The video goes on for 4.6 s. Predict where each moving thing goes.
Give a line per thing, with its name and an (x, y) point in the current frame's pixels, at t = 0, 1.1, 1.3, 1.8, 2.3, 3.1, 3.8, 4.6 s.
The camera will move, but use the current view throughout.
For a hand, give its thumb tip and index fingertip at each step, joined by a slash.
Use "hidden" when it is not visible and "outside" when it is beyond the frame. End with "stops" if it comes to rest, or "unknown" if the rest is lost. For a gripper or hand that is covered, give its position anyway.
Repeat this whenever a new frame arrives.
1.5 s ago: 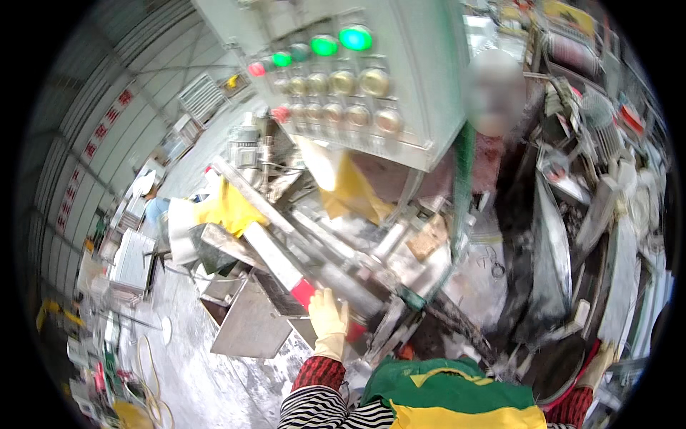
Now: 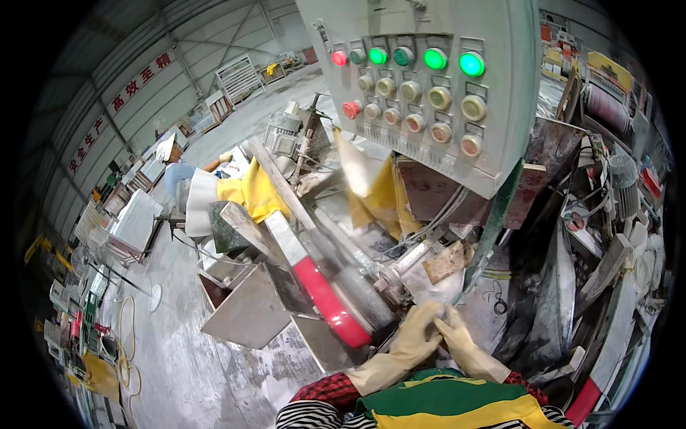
small white marble tile: (432, 292) (601, 375) (605, 380) (599, 386) hidden hidden hidden hidden
small white marble tile: hidden hidden hidden hidden (306, 262) (292, 255) (329, 291) (571, 336)
left hand: (434, 330)/(435, 304) (335, 296)/(326, 283) (333, 297)/(332, 288) (341, 298)/(327, 283) (357, 310)/(339, 288) (323, 271)/(301, 260) (347, 306)/(335, 293) (395, 310)/(397, 288)
right hand: (439, 323)/(443, 307) (586, 381)/(593, 384) (588, 384)/(592, 388) (572, 401)/(580, 398) (594, 405)/(592, 401) (532, 356)/(536, 348) (484, 352)/(484, 345) (558, 341)/(575, 336)

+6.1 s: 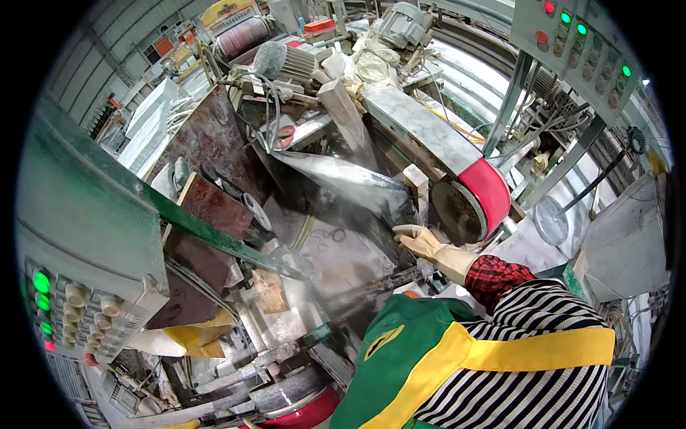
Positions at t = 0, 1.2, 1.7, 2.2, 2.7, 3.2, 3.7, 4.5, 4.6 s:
small white marble tile: hidden outside outside outside outside (288, 422) (305, 322) (336, 284) (343, 279)
left hand: (246, 424)/outside (252, 419)/outside (252, 420)/outside (252, 420)/outside (254, 419)/outside (305, 411)/(285, 427) (321, 338)/(290, 330) (329, 296)/(326, 285) (338, 289)/(333, 276)
right hand: (398, 239)/(391, 230) (403, 255)/(395, 252) (401, 264)/(393, 262) (399, 269)/(391, 266) (399, 272)/(391, 270) (370, 293)/(363, 292) (311, 326)/(291, 313) (360, 289)/(349, 276) (367, 285)/(351, 272)

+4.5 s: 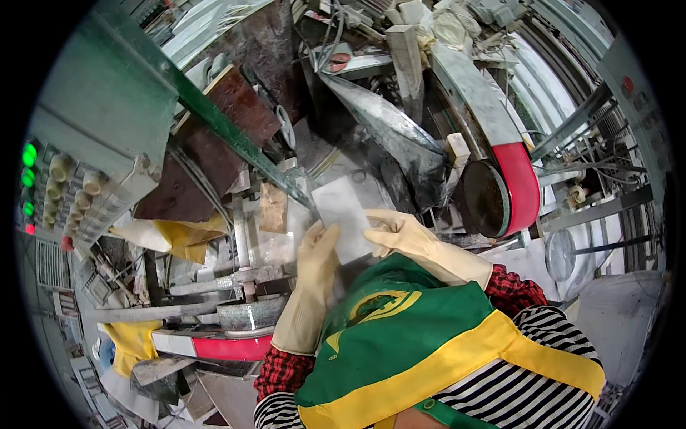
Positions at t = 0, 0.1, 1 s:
small white marble tile: (344, 219) (354, 216) (505, 152)
left hand: (333, 229)/(334, 217) (345, 225)/(344, 210) (341, 242)/(329, 226)
right hand: (367, 233)/(360, 215) (376, 231)/(365, 213) (498, 161)/(502, 157)

